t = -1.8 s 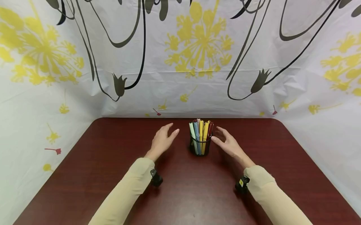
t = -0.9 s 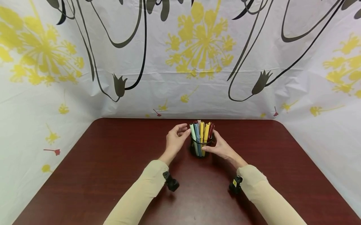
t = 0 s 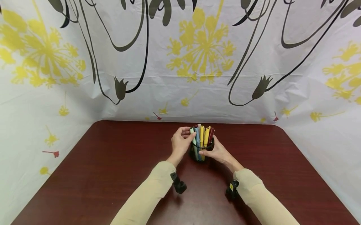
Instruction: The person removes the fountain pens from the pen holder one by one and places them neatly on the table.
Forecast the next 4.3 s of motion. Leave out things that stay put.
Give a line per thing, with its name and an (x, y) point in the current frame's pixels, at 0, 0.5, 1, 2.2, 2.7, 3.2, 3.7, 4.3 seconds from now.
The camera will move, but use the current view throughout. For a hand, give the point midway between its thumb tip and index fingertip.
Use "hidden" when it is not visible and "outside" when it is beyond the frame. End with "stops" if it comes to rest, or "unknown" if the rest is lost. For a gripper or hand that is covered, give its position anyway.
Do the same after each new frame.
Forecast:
mint green fountain pen: (194, 142) (194, 142) (194, 141) (183, 129) (167, 145) (161, 152) (159, 155) (157, 157)
left hand: (196, 131) (196, 131) (196, 128) (179, 114) (170, 128) (166, 137) (166, 141) (165, 143)

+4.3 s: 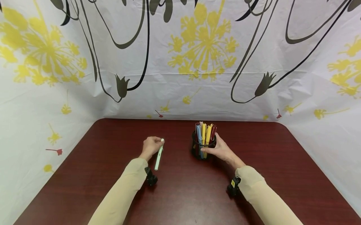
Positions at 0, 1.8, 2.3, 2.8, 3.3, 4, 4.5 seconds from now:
left hand: (166, 142) (163, 141) (166, 135) (192, 127) (202, 127) (204, 128) (206, 130)

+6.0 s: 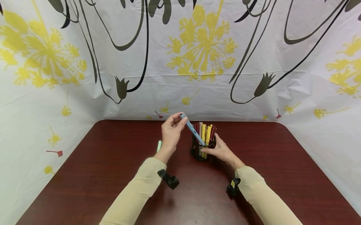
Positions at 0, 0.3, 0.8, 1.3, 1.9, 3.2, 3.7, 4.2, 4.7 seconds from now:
light blue fountain pen: (193, 130) (182, 134) (158, 148) (146, 156) stops
red fountain pen: (197, 130) (197, 130) (197, 130) (197, 130) (197, 130) (197, 130) (197, 130) (197, 130) (197, 138)
left hand: (188, 116) (178, 116) (161, 129) (153, 138) (155, 140) (155, 140) (176, 132) (196, 127) (201, 126)

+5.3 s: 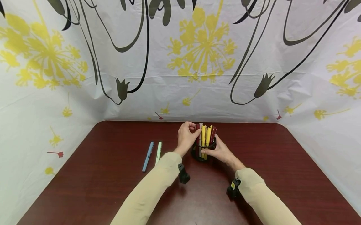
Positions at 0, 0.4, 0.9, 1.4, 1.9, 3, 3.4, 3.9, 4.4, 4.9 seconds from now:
red fountain pen: (198, 139) (198, 139) (197, 138) (193, 130) (184, 126) (136, 155) stops
left hand: (202, 128) (202, 128) (201, 126) (193, 117) (180, 112) (143, 138) (145, 142) stops

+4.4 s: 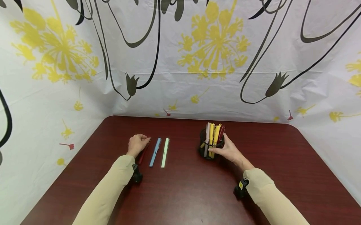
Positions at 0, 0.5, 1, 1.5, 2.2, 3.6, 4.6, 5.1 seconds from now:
pale pink fountain pen: (207, 139) (207, 139) (207, 139) (207, 139) (207, 139) (207, 140) (193, 124) (164, 131)
left hand: (151, 138) (150, 137) (177, 130) (206, 127) (213, 125) (213, 128) (188, 109) (160, 115)

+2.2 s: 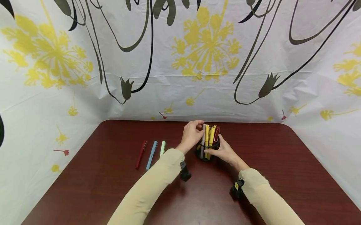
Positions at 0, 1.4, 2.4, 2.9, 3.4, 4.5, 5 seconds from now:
pale pink fountain pen: (203, 141) (202, 141) (187, 125) (159, 134) (136, 145) (132, 153) (131, 154)
left hand: (208, 127) (207, 129) (182, 111) (155, 117) (141, 128) (141, 139) (141, 139)

